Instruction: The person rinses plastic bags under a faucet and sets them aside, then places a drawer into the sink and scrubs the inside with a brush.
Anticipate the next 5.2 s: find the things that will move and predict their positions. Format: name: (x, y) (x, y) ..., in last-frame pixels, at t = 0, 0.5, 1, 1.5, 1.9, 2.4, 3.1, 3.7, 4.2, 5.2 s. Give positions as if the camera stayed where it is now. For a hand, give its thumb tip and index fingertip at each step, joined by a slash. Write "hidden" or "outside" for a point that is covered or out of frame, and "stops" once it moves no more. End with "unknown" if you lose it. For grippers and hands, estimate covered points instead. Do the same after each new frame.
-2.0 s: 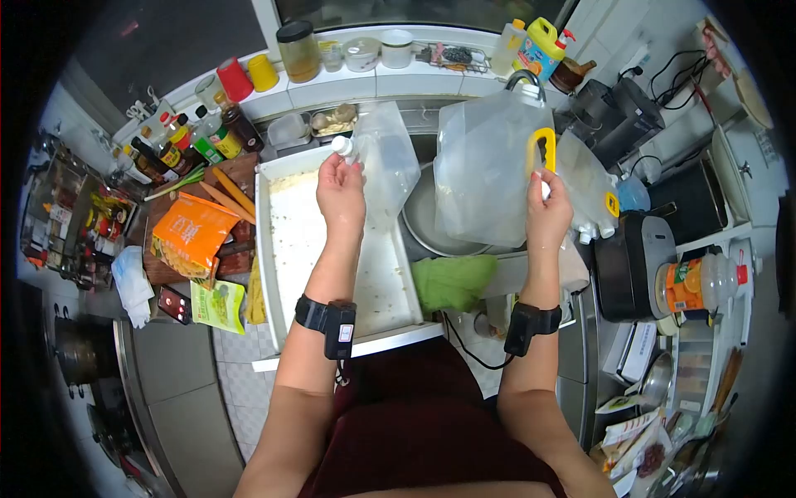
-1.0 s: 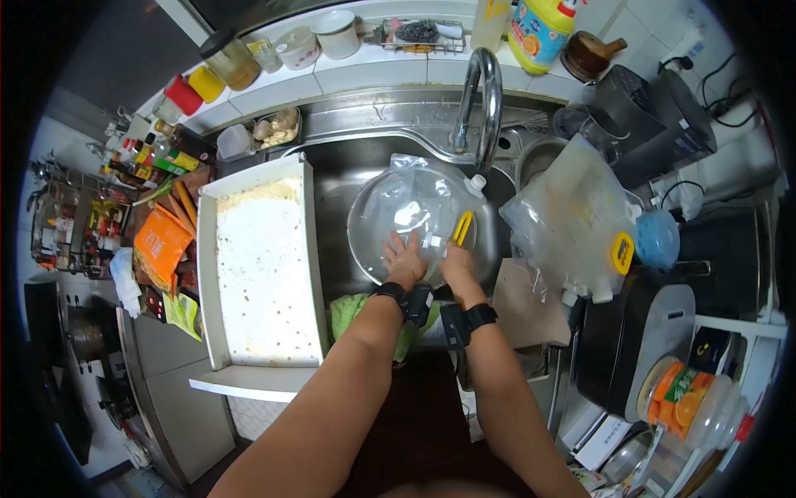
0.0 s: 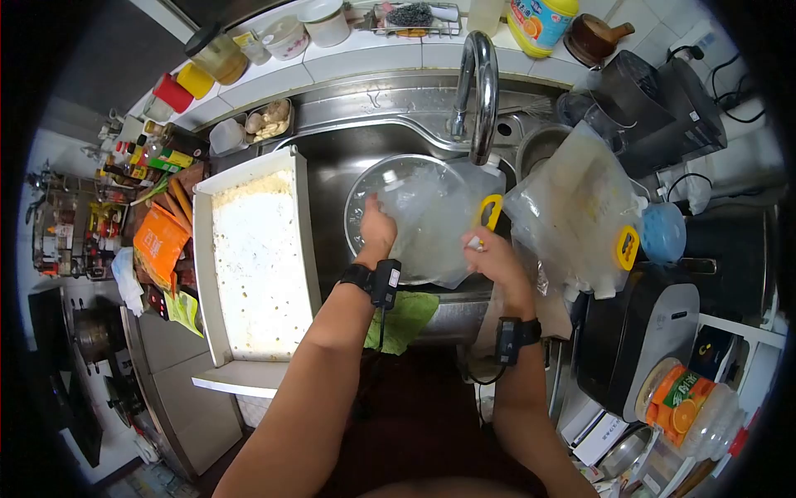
small clear spouted bag with white cap: (408, 218) (401, 207) (405, 222) (419, 233) (419, 236) (406, 219) (420, 221) (415, 205) (408, 219) (420, 216)
large clear bag with yellow handle: (454, 205) (427, 191) (426, 185) (425, 170) stops
left hand: (382, 214)/(379, 200) (419, 229)/(411, 229) (419, 215)/(421, 212) (423, 220)/(424, 215) (429, 219)/(422, 219) (416, 252)/(392, 232) (391, 190)/(386, 189) (419, 210)/(428, 202) (431, 240)/(422, 229) (372, 206)/(381, 213)
right hand: (467, 252)/(467, 243) (427, 238)/(433, 235) (452, 234)/(466, 218) (433, 213)/(435, 195) (434, 214)/(430, 202) (422, 228)/(435, 224) (464, 185)/(463, 191) (433, 201)/(439, 196) (436, 218)/(433, 216) (434, 216)/(445, 205)

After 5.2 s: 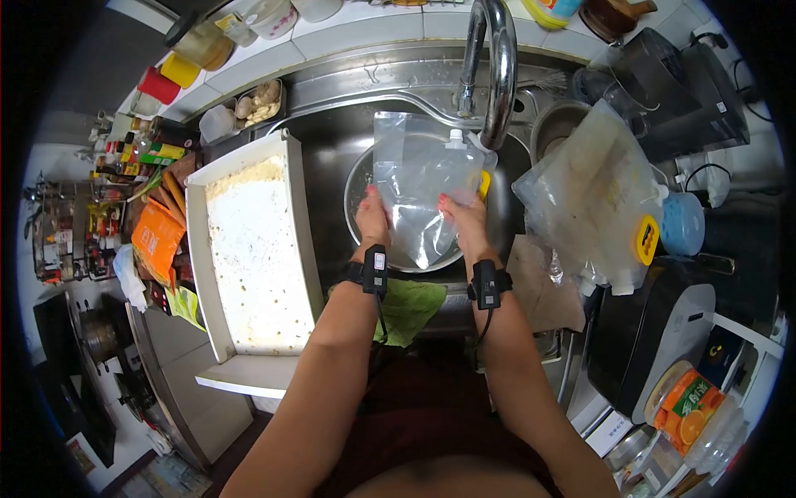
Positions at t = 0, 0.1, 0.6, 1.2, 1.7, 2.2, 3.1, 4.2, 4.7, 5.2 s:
small clear spouted bag with white cap: (425, 199) (428, 196) (423, 193) (411, 192) (413, 182) (413, 169) (409, 183) (408, 196) (428, 202) (427, 228)
left hand: (373, 189)/(384, 196) (388, 193)/(392, 196) (390, 198)/(391, 197) (402, 223)/(373, 201) (382, 202)/(376, 205) (429, 193)/(417, 171) (402, 190)/(404, 193) (392, 187)/(382, 183) (415, 211)/(414, 184) (433, 211)/(429, 198)
right hand: (441, 200)/(453, 187) (439, 197)/(452, 183) (437, 210)/(446, 193) (434, 209)/(444, 204) (441, 196)/(441, 196) (436, 189)/(434, 181) (434, 203)/(446, 194) (440, 221)/(446, 219) (455, 167)/(455, 159) (442, 200)/(437, 194)

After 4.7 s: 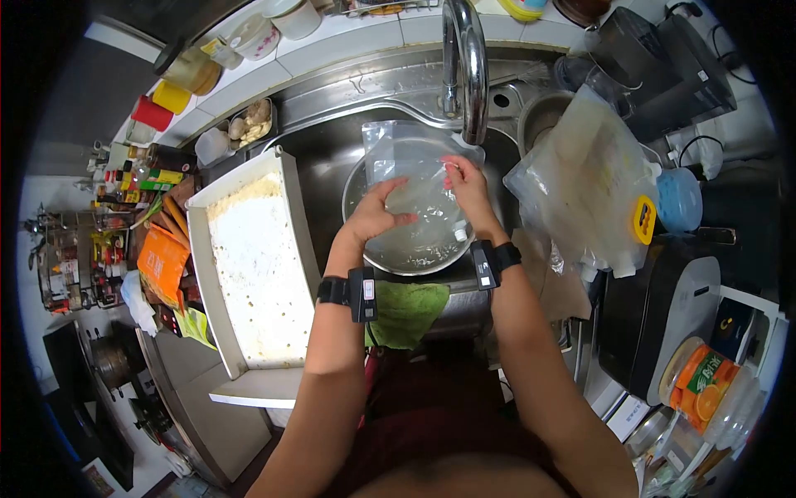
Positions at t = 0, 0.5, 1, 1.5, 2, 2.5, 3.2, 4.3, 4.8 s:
small clear spouted bag with white cap: (423, 204) (425, 230) (426, 231) (427, 231) (422, 215) (417, 223) (426, 221) (426, 227) (408, 217)
left hand: (410, 214)/(407, 188) (429, 213)/(424, 201) (435, 213)/(431, 204) (429, 205)/(428, 201) (419, 210)/(403, 198) (428, 217)/(415, 202) (427, 199)/(417, 196) (425, 204)/(423, 204) (417, 204)/(414, 203)
right hand: (446, 168)/(445, 160) (436, 201)/(432, 196) (440, 199)/(437, 195) (436, 201)/(434, 195) (431, 197)/(445, 193) (424, 198)/(431, 197) (436, 190)/(435, 180) (435, 182)/(439, 185) (448, 196)/(453, 205)

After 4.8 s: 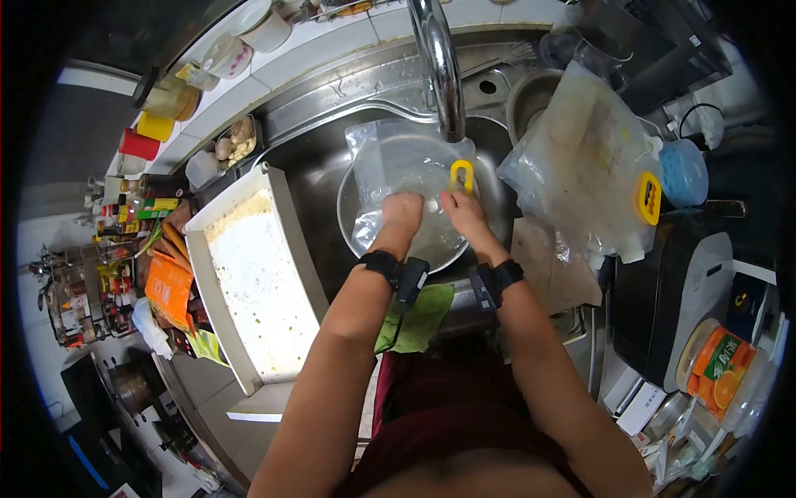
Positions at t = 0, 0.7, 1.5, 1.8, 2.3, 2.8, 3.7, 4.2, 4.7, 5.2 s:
small clear spouted bag with white cap: (404, 218) (415, 205) (413, 187) (421, 177) (434, 190) (412, 178) (416, 203) (434, 224) (509, 241) (612, 207)
small clear spouted bag with white cap: (431, 229) (431, 229) (431, 229) (431, 229) (431, 229) hidden hidden hidden (443, 214) (447, 223)
left hand: (413, 204)/(410, 202) (376, 179)/(372, 170) (413, 175)/(420, 164) (413, 177)/(430, 168) (419, 180)/(425, 158) (367, 164)/(369, 142) (359, 204)/(367, 215) (384, 210)/(380, 228) (431, 219)/(426, 231) (419, 220)/(415, 229)
right hand: (443, 193)/(450, 200) (444, 183)/(455, 173) (384, 122)/(420, 95) (380, 159)/(397, 131) (478, 184)/(482, 175) (451, 190)/(464, 169) (456, 199)/(451, 186) (470, 241)/(468, 245) (523, 267)/(528, 265) (691, 277)/(671, 233)

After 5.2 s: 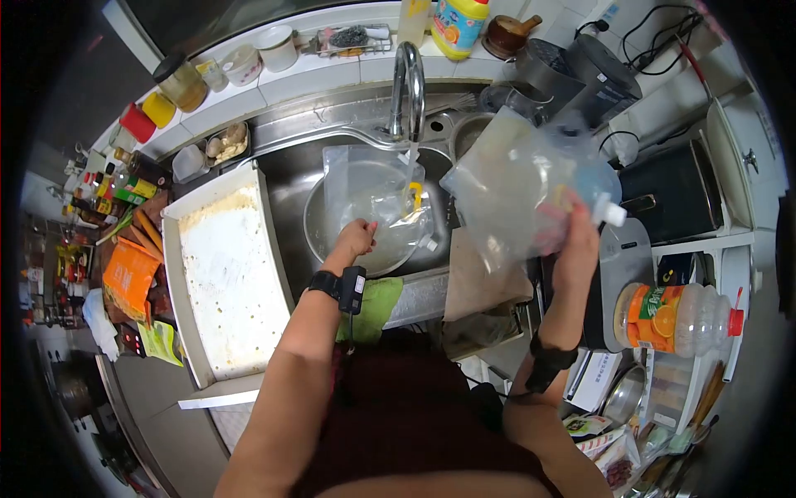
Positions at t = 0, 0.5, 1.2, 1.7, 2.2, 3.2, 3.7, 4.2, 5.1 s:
small clear spouted bag with white cap: (529, 199) (501, 184) stops
small clear spouted bag with white cap: (399, 224) (387, 227) (378, 193) (388, 189) (371, 184) (386, 201) (371, 210) (379, 214) (393, 198)
left hand: (377, 223)/(371, 233) (416, 261)/(407, 224) (371, 192)/(376, 182) (380, 190)/(376, 179) (365, 201)/(361, 188) (349, 200)/(355, 205) (318, 183)/(361, 183) (355, 195)/(363, 196) (359, 177)/(388, 176)
right hand: (583, 207)/(566, 191) (531, 201)/(513, 200) (403, 183)/(408, 184) (398, 194)/(388, 186) (411, 204)/(411, 201) (421, 211)/(421, 210) (403, 239)/(377, 230) (411, 250)/(395, 243) (369, 194)/(371, 178)

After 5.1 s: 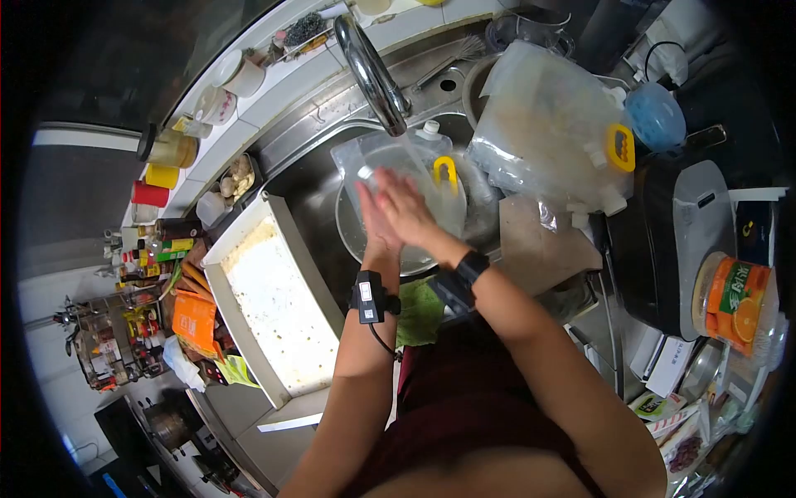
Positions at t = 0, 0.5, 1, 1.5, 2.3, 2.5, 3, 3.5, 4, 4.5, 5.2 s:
small clear spouted bag with white cap: (408, 195) (387, 189) (408, 200) (411, 194) (412, 188) (416, 177) (417, 216) (436, 204) (431, 209) (419, 235) (442, 282)
left hand: (364, 182)/(400, 167) (351, 174)/(363, 162) (365, 179)/(382, 174) (367, 189)/(349, 189) (390, 181)/(397, 178) (402, 202)/(405, 207) (366, 191)/(393, 190) (421, 197)/(424, 181) (415, 240)/(416, 206) (408, 271)/(417, 223) (396, 283)/(395, 234)
right hand: (382, 196)/(383, 174) (446, 168)/(436, 174) (450, 180)/(446, 182) (463, 171)/(457, 166) (449, 179)/(446, 177) (446, 168)/(443, 167) (452, 188)/(451, 192) (406, 191)/(421, 154) (406, 216)/(405, 193) (419, 228)/(416, 203) (543, 259)/(525, 225)

